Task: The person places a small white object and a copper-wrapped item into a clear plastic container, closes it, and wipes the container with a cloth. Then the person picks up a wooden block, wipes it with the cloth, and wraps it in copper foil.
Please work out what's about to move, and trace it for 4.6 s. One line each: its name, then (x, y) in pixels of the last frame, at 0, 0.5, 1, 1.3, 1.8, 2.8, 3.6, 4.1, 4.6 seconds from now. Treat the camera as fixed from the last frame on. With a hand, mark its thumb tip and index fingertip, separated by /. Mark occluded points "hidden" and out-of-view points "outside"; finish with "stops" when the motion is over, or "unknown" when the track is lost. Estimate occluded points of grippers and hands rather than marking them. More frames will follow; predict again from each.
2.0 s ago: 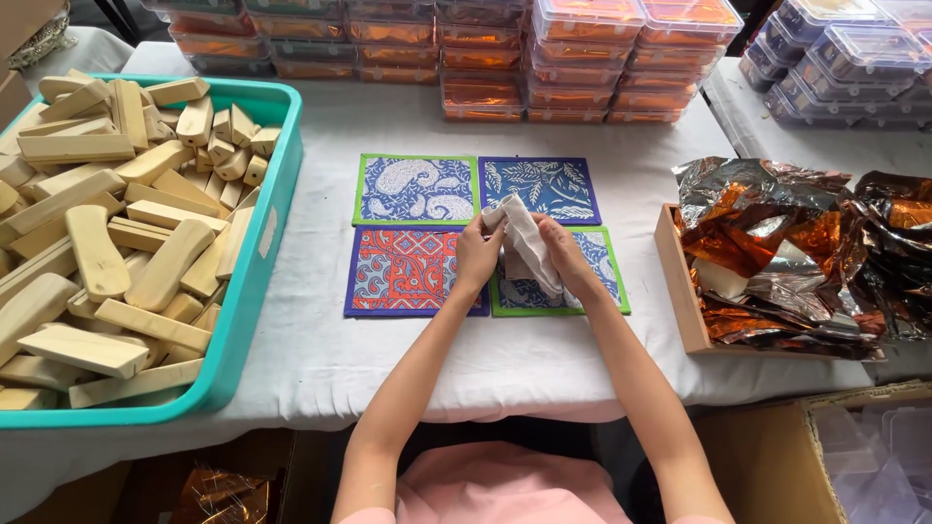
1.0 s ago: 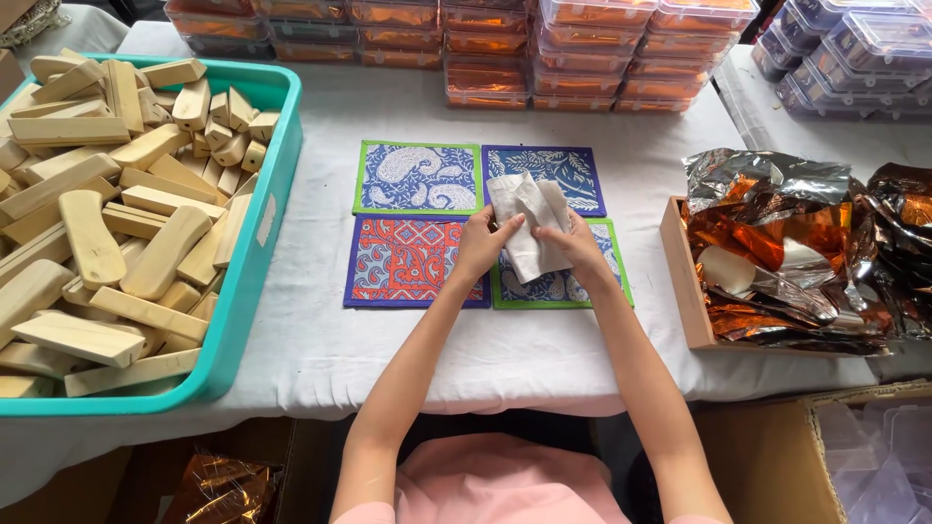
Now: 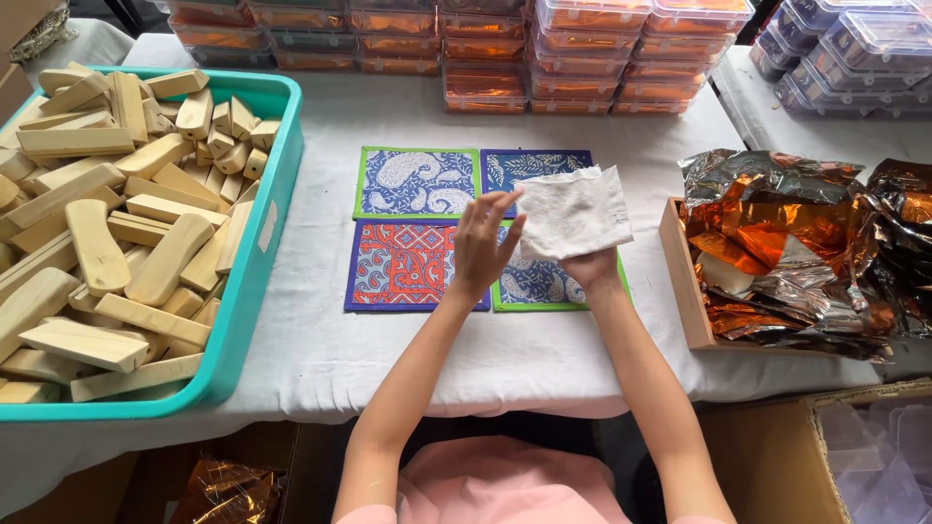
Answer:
white cloth: (572, 213) (569, 216) (564, 215) (566, 217) (568, 220) (562, 217) (557, 220) (567, 218) (592, 202)
pale wooden block: hidden hidden hidden hidden hidden hidden hidden (298, 89) (499, 215)
pale wooden block: hidden hidden hidden hidden hidden hidden hidden (261, 118) (458, 247)
left hand: (530, 219)/(522, 191) (401, 117)/(388, 82) (254, 182)/(225, 199) (260, 184)/(234, 200) (230, 139)/(202, 151) (266, 175)/(234, 139) (262, 175)/(244, 148) (284, 109)/(260, 92) (482, 210)/(459, 189)
right hand: (599, 201)/(566, 186) (602, 204)/(568, 189) (596, 208)/(567, 195) (599, 208)/(568, 196) (599, 206)/(569, 193) (592, 205)/(563, 194) (591, 208)/(561, 197) (600, 204)/(568, 189) (643, 196)/(605, 174)

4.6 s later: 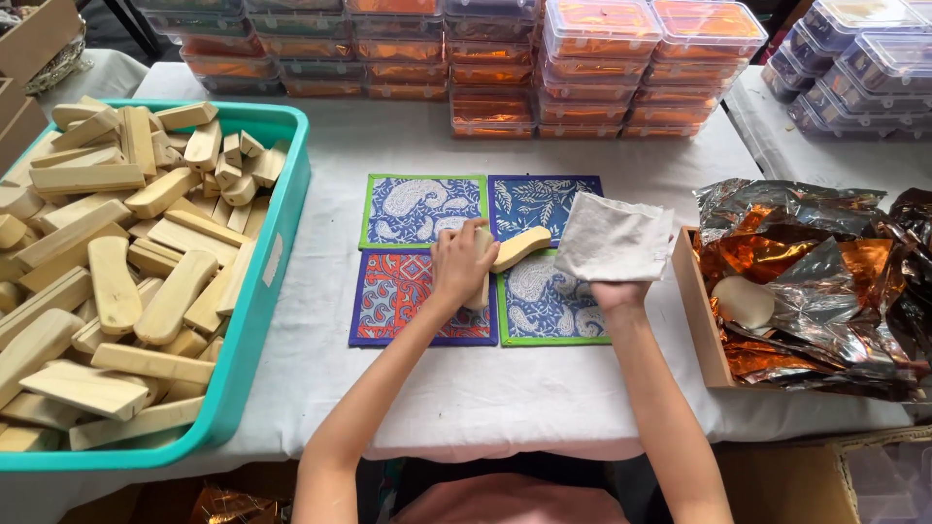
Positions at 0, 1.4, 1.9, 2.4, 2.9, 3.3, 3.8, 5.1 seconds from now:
white cloth: (616, 239) (611, 238) (623, 230) (630, 231) (621, 240) (609, 240) (586, 242) (552, 246)
pale wooden block: (520, 247) (523, 239) (523, 239) (523, 239) (522, 248) (534, 225) (575, 281) (549, 274)
pale wooden block: (478, 279) (480, 256) stops
left hand: (504, 246)/(480, 223) (496, 247)/(484, 214) (511, 264)/(491, 228) (508, 270)/(488, 236) (516, 276)/(508, 236) (538, 255)/(521, 241) (564, 315)/(558, 295) (561, 304)/(532, 265)
right hand: (669, 235)/(629, 210) (648, 231)/(616, 213) (665, 228)/(634, 204) (675, 234)/(642, 206) (668, 238)/(635, 212) (649, 236)/(614, 213) (612, 231)/(576, 231) (565, 242)/(552, 238)

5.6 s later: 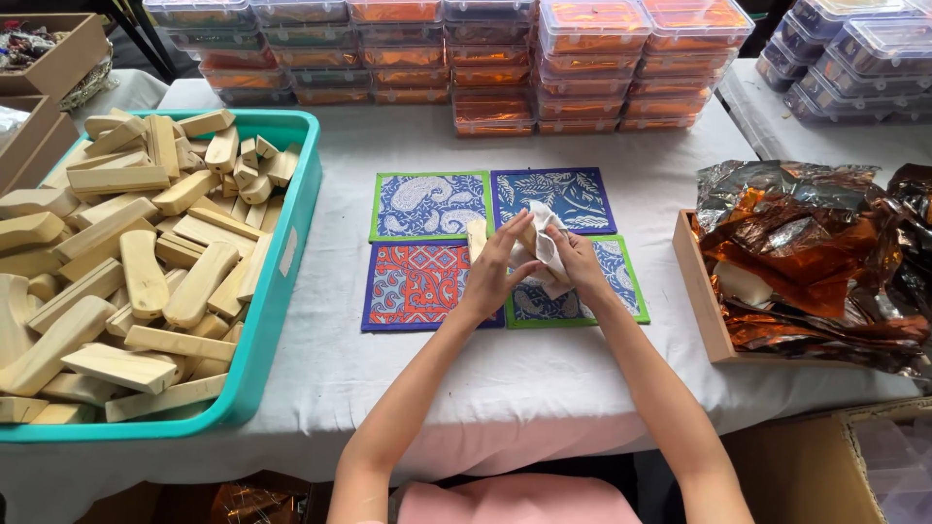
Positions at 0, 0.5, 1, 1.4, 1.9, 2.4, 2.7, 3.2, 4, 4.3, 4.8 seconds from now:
white cloth: (546, 245) (556, 228) (568, 230) (535, 248) (540, 239) (553, 224) (528, 246) (573, 214) (539, 216) (550, 221) (544, 226)
pale wooden block: (542, 250) (521, 247) (567, 265) (508, 228) (505, 258) (553, 258) (526, 234) (531, 236) (478, 212) (479, 242) (479, 242)
pale wooden block: (476, 240) (476, 240) (476, 240) (476, 240) (476, 240) (476, 240) (476, 240) (476, 240) (463, 243) (474, 239) (540, 268)
left hand: (541, 269)/(526, 216) (523, 243)/(504, 244) (568, 299)/(546, 244) (533, 262)/(480, 199) (513, 244)/(498, 245) (566, 291)/(552, 248) (543, 270)/(490, 207) (529, 256)/(517, 213) (518, 266)/(486, 225) (487, 251)/(472, 213) (553, 284)/(536, 237)
right hand: (552, 230)/(539, 243) (582, 214)/(557, 215) (585, 220)/(572, 220) (541, 241)/(534, 231) (561, 228)/(549, 221) (585, 219)/(561, 220) (547, 233)/(536, 225) (578, 216)/(565, 214) (541, 239)/(545, 220) (557, 235)/(554, 226) (568, 222)/(557, 209)

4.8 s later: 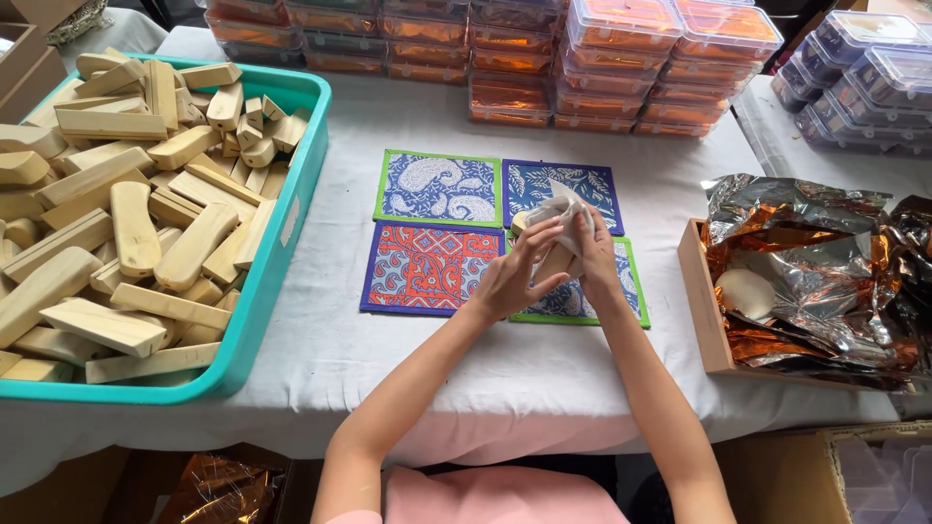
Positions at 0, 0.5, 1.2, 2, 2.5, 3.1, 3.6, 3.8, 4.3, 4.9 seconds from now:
white cloth: (559, 215) (554, 227) (595, 211) (597, 212) (559, 221) (558, 216) (585, 205) (574, 212) (538, 218) (571, 222)
pale wooden block: (555, 259) (553, 246) (591, 263) (572, 239) (557, 236) (526, 235) (573, 253) (565, 251) (537, 226) (551, 224)
left hand: (565, 276)/(556, 226) (552, 266)/(528, 203) (576, 291)/(577, 258) (546, 252)/(535, 209) (567, 268)/(542, 209) (538, 248)/(522, 226) (574, 280)/(561, 250) (566, 276)/(556, 236) (560, 262)/(550, 218) (536, 233)/(528, 196)
right hand: (585, 214)/(574, 199) (573, 219)/(554, 214) (607, 211)/(598, 211) (603, 211)/(593, 212) (575, 217)/(560, 212) (572, 218)/(560, 209) (609, 210)/(580, 206) (598, 213)/(568, 206) (561, 223)/(538, 218) (588, 213)/(569, 221)

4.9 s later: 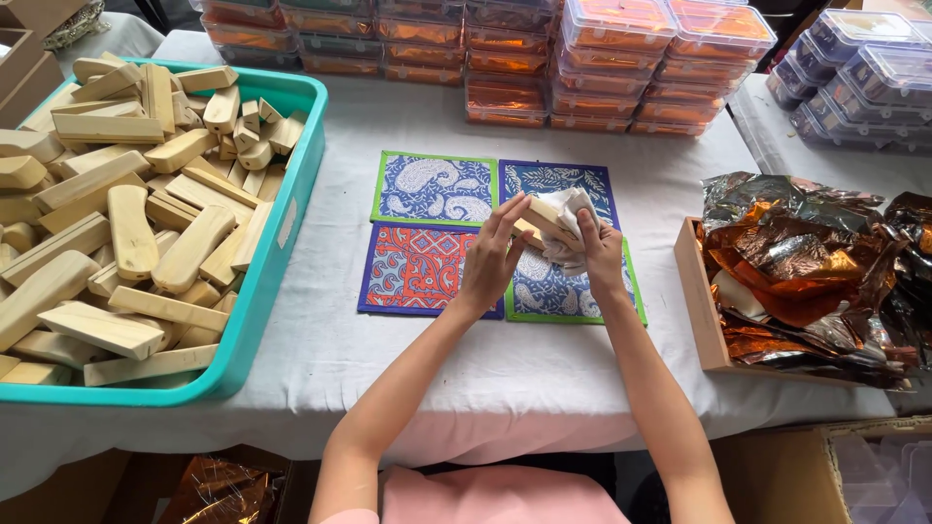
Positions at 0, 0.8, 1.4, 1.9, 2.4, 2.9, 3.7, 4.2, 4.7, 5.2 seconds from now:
white cloth: (568, 221) (558, 207) (533, 226) (583, 210) (513, 201) (321, 207) (340, 231) stops
pale wooden block: (530, 236) (530, 236) (530, 236) (530, 236) (530, 236) (530, 236) (547, 248) (542, 248) (574, 218) (557, 219)
pale wooden block: (548, 223) (556, 247) (527, 202) (530, 237) (530, 239) (530, 241) (532, 247) (517, 233) (503, 209) (525, 221)
left hand: (533, 232)/(524, 196) (557, 281)/(555, 247) (542, 256)/(499, 188) (539, 281)/(529, 215) (520, 228)/(507, 217) (368, 196)/(372, 175) (544, 268)/(525, 226) (522, 254)/(510, 219) (503, 222)/(495, 199) (526, 235)/(517, 202)
right hand: (585, 212)/(566, 220) (584, 215)/(559, 210) (548, 228)/(534, 225) (589, 215)/(596, 199) (536, 266)/(525, 211) (523, 246)/(542, 211) (547, 239)/(536, 219) (530, 253)/(539, 217) (564, 227)/(579, 204) (549, 241)/(560, 205)

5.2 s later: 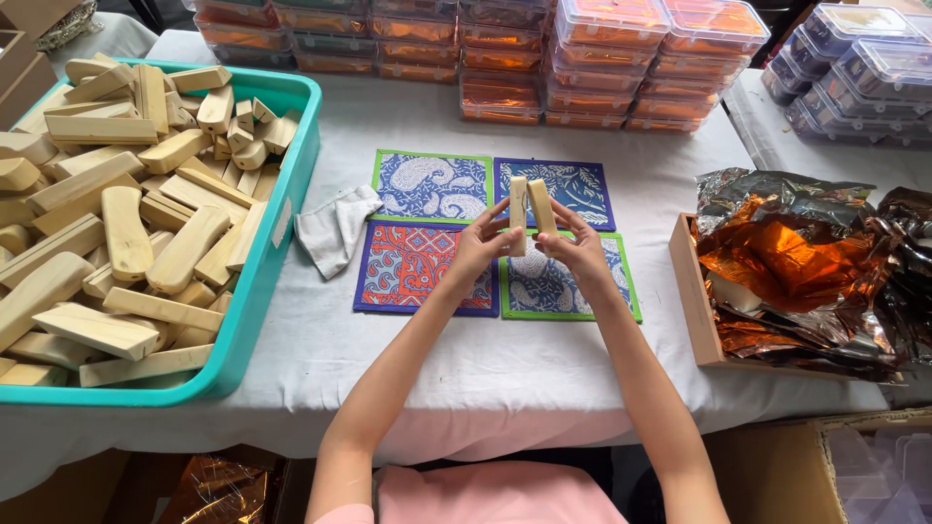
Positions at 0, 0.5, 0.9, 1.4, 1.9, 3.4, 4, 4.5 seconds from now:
pale wooden block: (542, 210) (531, 220) (521, 243) (521, 246) (524, 245) stops
pale wooden block: (517, 215) (463, 189) (500, 210) (531, 227) stops
left hand: (518, 229)/(509, 197) (442, 194)/(461, 193) (475, 204)/(490, 200) (484, 206)/(487, 197) (501, 251)/(504, 216) (498, 244)/(508, 208) stops
right hand: (541, 236)/(552, 200) (539, 234)/(540, 216) (521, 252)/(541, 194) (533, 245)/(548, 221) (538, 251)/(535, 216) (548, 249)/(547, 213) stops

